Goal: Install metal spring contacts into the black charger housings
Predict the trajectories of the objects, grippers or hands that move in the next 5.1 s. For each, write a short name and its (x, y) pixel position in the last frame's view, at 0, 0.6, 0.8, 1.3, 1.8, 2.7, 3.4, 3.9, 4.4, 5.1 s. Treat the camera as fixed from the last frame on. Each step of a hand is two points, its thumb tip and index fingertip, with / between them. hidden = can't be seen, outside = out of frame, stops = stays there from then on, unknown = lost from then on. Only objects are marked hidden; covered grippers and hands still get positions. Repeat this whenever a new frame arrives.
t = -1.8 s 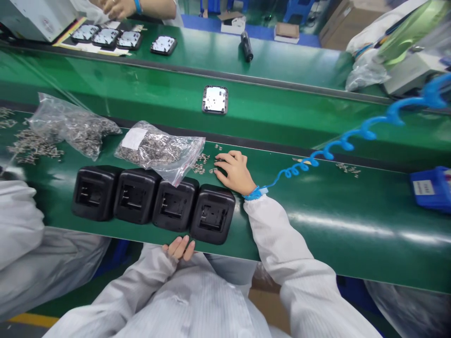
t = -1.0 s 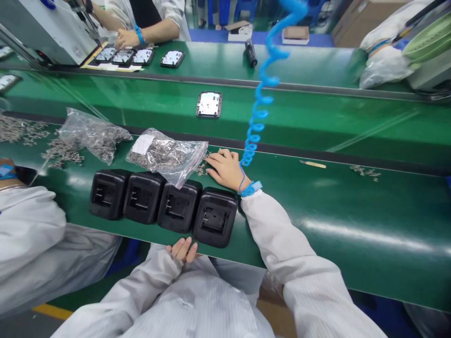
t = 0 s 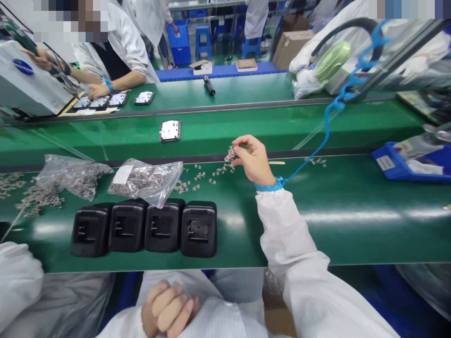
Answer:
tangled bunch of metal spring contacts: (230, 154) (215, 171) (209, 168) (201, 167) (209, 172) (206, 177) (205, 179) (204, 177) (202, 177) (199, 176)
left hand: (190, 289)/(178, 295) (223, 172)/(215, 168) (217, 168)/(209, 168) (206, 161)/(192, 162) (217, 168)/(197, 170) (216, 172)/(198, 174) (213, 173)/(200, 176) (211, 171)/(197, 176) stops
right hand: (232, 147)/(235, 144) (215, 168)/(215, 159) (215, 168)/(216, 157) (207, 176)/(206, 166) (220, 167)/(212, 168) (215, 181)/(211, 169) (218, 181)/(217, 183) (218, 180)/(217, 183) (215, 172)/(211, 176) (222, 182)/(221, 182)

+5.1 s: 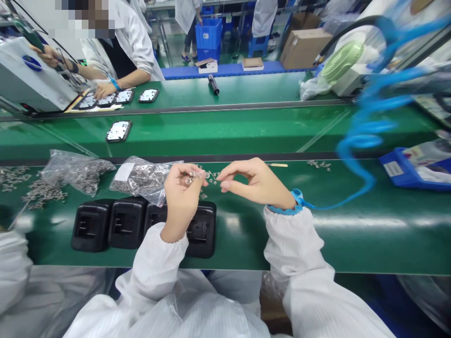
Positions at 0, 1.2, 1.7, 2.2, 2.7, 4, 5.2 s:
left hand: (209, 171)/(194, 176) (215, 178)/(201, 181) (217, 179)/(202, 182) (209, 174)/(195, 179) (201, 172)/(188, 177) (198, 173)/(185, 179) (211, 169)/(207, 174)
right hand: (220, 184)/(219, 184) (216, 180)/(213, 179) (223, 180)/(219, 172) (225, 175)/(219, 184) (215, 182)/(210, 182) (211, 188)/(212, 195) (217, 172)/(218, 175)

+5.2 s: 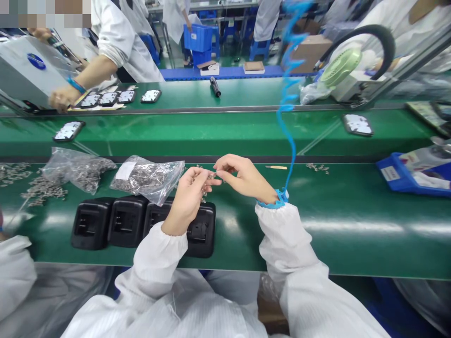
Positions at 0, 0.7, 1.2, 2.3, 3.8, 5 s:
tangled bunch of metal spring contacts: (205, 180) (201, 180) (213, 180) hidden (199, 179) (214, 177)
left hand: (213, 169)/(208, 174) (212, 178)/(206, 177) (209, 180)/(215, 184) (208, 181)/(217, 179) (213, 175)/(206, 175) (219, 179)/(212, 175)
right hand: (218, 173)/(219, 175) (222, 169)/(228, 171) (219, 178)/(223, 180) (224, 174)/(218, 177) (247, 181)/(245, 185) (221, 173)/(223, 174)

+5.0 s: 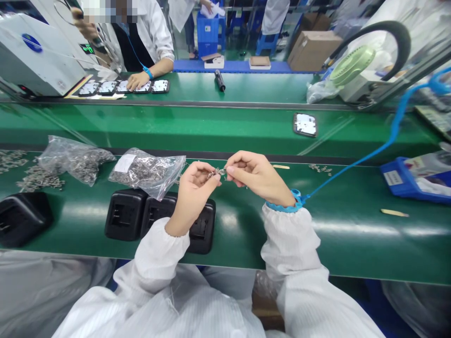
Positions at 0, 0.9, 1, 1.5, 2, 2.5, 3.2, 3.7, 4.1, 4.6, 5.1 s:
tangled bunch of metal spring contacts: (217, 174) (216, 173) (217, 173) (218, 172) (218, 175) (216, 174) (212, 175) (210, 177) (212, 177) (214, 177) (208, 172)
left hand: (222, 175)/(214, 171) (215, 174)/(216, 173) (217, 175)/(218, 172) (215, 173)/(217, 173) (212, 176)/(217, 177) (216, 170)/(210, 170) (220, 178)/(213, 173) (213, 178)/(217, 175) (212, 171)/(211, 169) (212, 178)/(219, 174) (214, 164)/(208, 173)
right hand: (224, 170)/(226, 171) (218, 175)/(223, 178) (219, 177)/(221, 179) (217, 176)/(218, 171) (219, 167)/(218, 174) (222, 167)/(219, 171) (218, 170)/(219, 171) (221, 174)/(217, 178) (222, 165)/(213, 165) (213, 166)/(214, 168) (216, 166)/(216, 166)

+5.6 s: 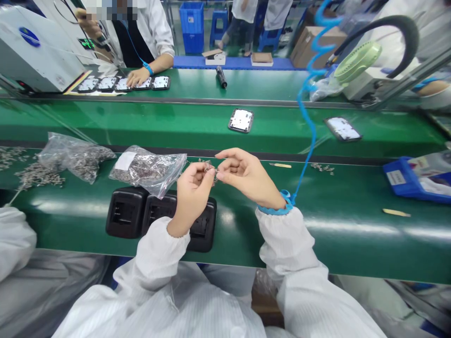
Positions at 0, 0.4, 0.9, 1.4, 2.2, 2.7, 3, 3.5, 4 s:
tangled bunch of metal spring contacts: (209, 172) (211, 172) (200, 184) (207, 177) (199, 179) (199, 177) (209, 180) (210, 177) (210, 175)
left hand: (216, 169)/(213, 170) (217, 174)/(214, 176) (210, 178)/(200, 190) (212, 178)/(213, 180) (205, 170)/(200, 180) (209, 176)/(205, 183) (218, 180)/(217, 189) (212, 179)/(207, 179) (208, 178)/(211, 179)
right hand: (214, 178)/(216, 162) (220, 174)/(220, 178) (212, 194)/(209, 199) (208, 173)/(213, 179) (218, 177)/(210, 182) (231, 184)/(229, 182) (213, 180)/(209, 177) (216, 174)/(215, 173) (214, 176)/(218, 172)

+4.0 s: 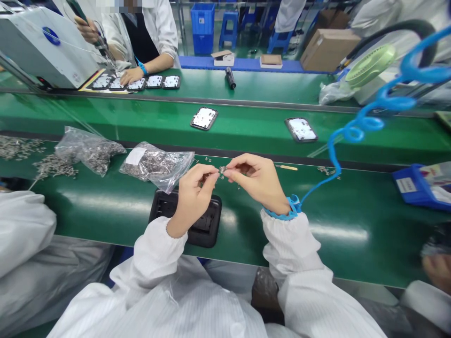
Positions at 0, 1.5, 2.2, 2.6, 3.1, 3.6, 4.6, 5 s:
tangled bunch of metal spring contacts: (219, 172) (215, 176) (216, 180) (212, 178) (212, 179) (210, 179) (200, 187) (206, 169)
left hand: (217, 175)/(219, 175) (223, 176)/(218, 175) (220, 181)/(213, 180) (222, 181)/(214, 181) (216, 176)/(211, 175) (215, 179)/(206, 177) (208, 187)/(205, 185) (214, 167)/(214, 170)
right hand: (223, 173)/(227, 169) (227, 170)/(220, 169) (230, 175)/(221, 180) (227, 184)/(219, 184) (226, 174)/(220, 176) (218, 180)/(216, 180) (215, 183)/(208, 188) (218, 166)/(217, 162)

